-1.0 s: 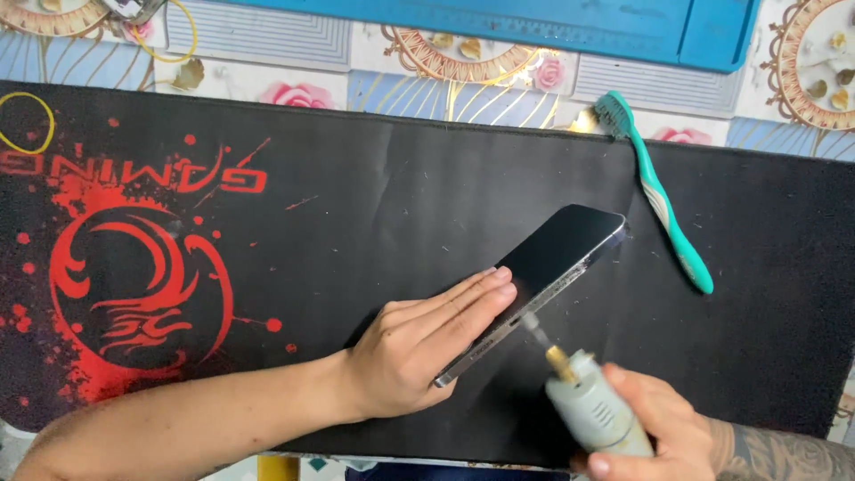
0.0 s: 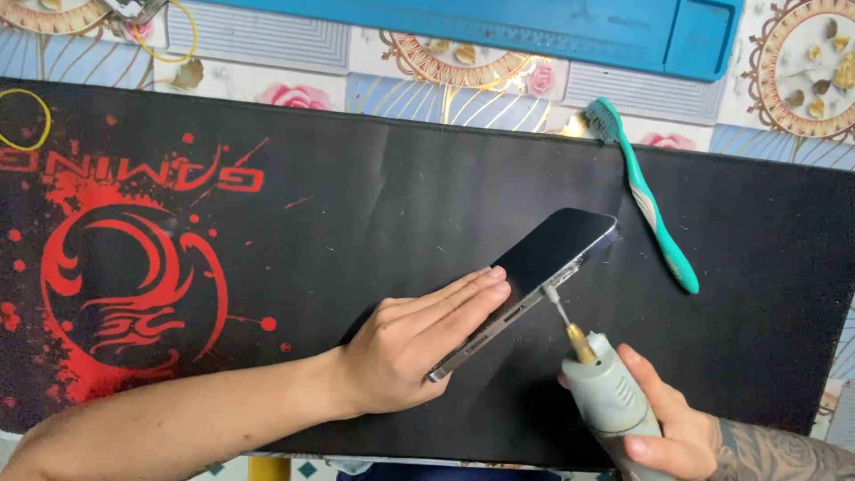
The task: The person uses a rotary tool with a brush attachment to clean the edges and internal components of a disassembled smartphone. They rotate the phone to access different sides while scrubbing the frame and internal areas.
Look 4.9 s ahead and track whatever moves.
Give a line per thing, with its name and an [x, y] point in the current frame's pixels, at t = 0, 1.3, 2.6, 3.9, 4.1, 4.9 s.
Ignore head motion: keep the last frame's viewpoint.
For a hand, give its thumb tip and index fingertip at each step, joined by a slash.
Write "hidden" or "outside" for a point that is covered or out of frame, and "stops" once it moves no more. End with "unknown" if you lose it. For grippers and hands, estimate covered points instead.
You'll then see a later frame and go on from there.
gray rotary tool: [609, 395] [589, 413] [600, 408] [612, 396] [613, 396] [580, 396]
left hand: [460, 320]/[500, 290] [454, 324]/[497, 290] [451, 322]/[497, 293] [447, 324]/[491, 292] [468, 311]/[499, 275] [466, 299]/[510, 269]
right hand: [630, 449]/[625, 350] [614, 471]/[616, 395] [595, 467]/[624, 466] [623, 463]/[655, 378] [631, 461]/[660, 375] [616, 438]/[615, 382]

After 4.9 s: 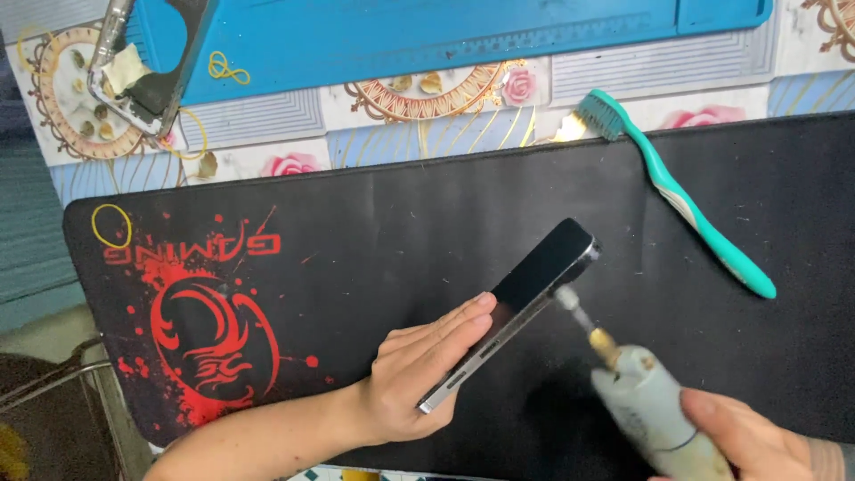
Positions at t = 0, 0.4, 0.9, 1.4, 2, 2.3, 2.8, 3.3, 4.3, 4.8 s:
gray rotary tool: [648, 406] [607, 429] [627, 403] [650, 393] [638, 393] [638, 394] [645, 388] [598, 386] [639, 393] [645, 383]
right hand: [697, 454]/[691, 390] outside/[644, 411] outside/[674, 391] outside/[663, 467] outside/[645, 466] outside/[652, 450] [678, 480]/[653, 469] [633, 468]/[615, 438] outside/[656, 469] [668, 478]/[659, 465]

